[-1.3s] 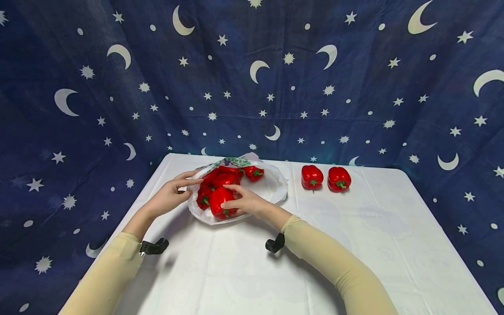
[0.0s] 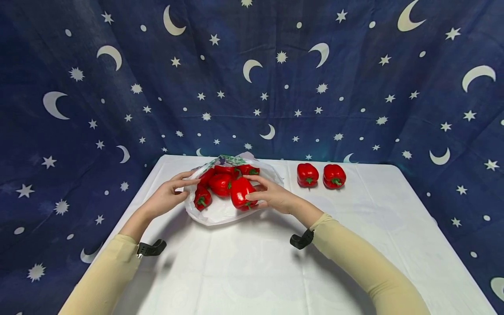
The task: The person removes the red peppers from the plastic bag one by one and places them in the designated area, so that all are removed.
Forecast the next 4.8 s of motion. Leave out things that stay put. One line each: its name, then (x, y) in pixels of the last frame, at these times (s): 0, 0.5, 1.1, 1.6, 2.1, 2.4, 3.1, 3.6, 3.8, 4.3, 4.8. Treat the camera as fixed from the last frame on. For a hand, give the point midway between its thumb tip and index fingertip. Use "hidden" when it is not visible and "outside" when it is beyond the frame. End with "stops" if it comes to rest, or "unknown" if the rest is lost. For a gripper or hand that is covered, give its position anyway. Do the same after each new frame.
red bell pepper: (243, 194) (254, 189) (271, 183) (299, 176) (324, 172) (343, 166) (363, 169) (362, 176) (362, 177) stops
right hand: (246, 187) (258, 182) (277, 176) (307, 169) (333, 164) (353, 160) (372, 162) (372, 169) (373, 170) (375, 172) (380, 175)

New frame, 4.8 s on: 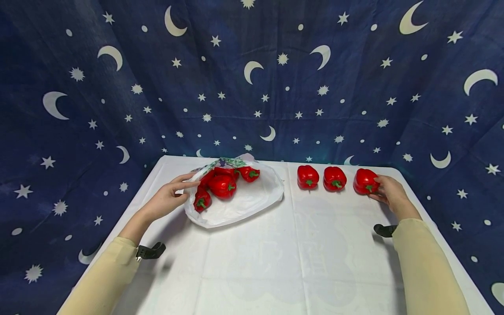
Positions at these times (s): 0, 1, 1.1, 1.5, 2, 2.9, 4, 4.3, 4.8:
right hand: (380, 177) (390, 170) (387, 169) (378, 165) (354, 162) (307, 172) (262, 188) (251, 189) (239, 187)

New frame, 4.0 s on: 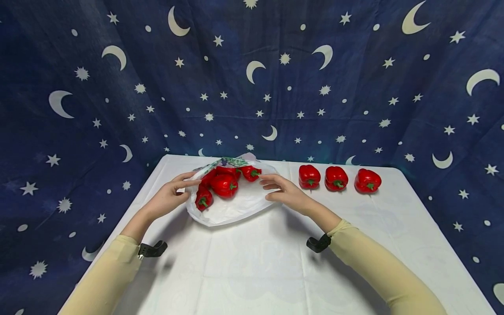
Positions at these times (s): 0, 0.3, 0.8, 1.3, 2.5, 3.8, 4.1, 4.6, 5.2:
red bell pepper: (224, 185) (224, 185) (224, 185) (225, 184) (226, 188) (229, 194) stops
right hand: (263, 187) (253, 188) (241, 186) (233, 183) (230, 186) (228, 189) (228, 189) (229, 191) (229, 194)

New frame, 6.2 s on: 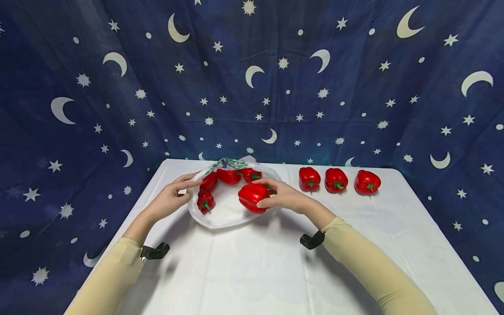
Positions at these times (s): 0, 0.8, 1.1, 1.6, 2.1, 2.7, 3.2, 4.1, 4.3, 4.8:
red bell pepper: (254, 198) (312, 186) (332, 182) (364, 177) (386, 173) (400, 183) (396, 186) stops
right hand: (256, 194) (317, 184) (339, 178) (370, 172) (392, 169) (408, 178) (406, 180) (409, 181) (410, 181) (416, 176)

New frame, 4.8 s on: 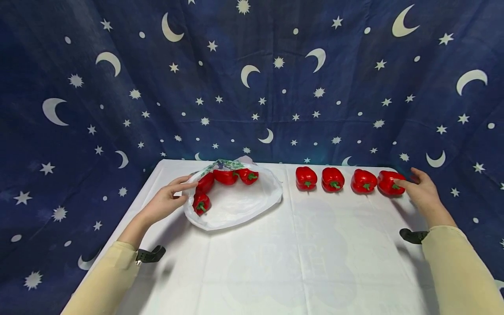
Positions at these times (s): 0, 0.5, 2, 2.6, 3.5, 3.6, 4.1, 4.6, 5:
right hand: (412, 175) (401, 161) (290, 181) (255, 196) (227, 196) (226, 196) (217, 195) (204, 195) (199, 193)

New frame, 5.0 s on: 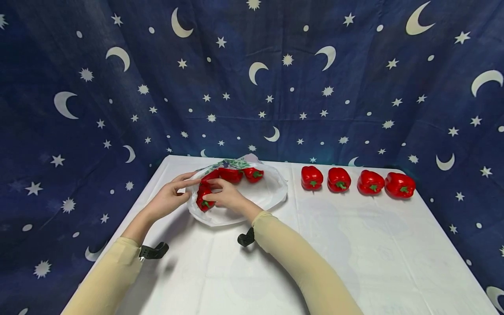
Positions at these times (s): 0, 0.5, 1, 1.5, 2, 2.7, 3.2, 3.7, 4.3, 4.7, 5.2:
red bell pepper: (205, 200) (204, 201) (206, 200) (209, 199) (209, 200) (209, 200) (209, 200) (210, 200) (219, 199) (234, 200) (259, 199)
right hand: (205, 190) (203, 190) (205, 190) (213, 190) (207, 195) (207, 198) (207, 199) (207, 199) (218, 199) (235, 201) (260, 199)

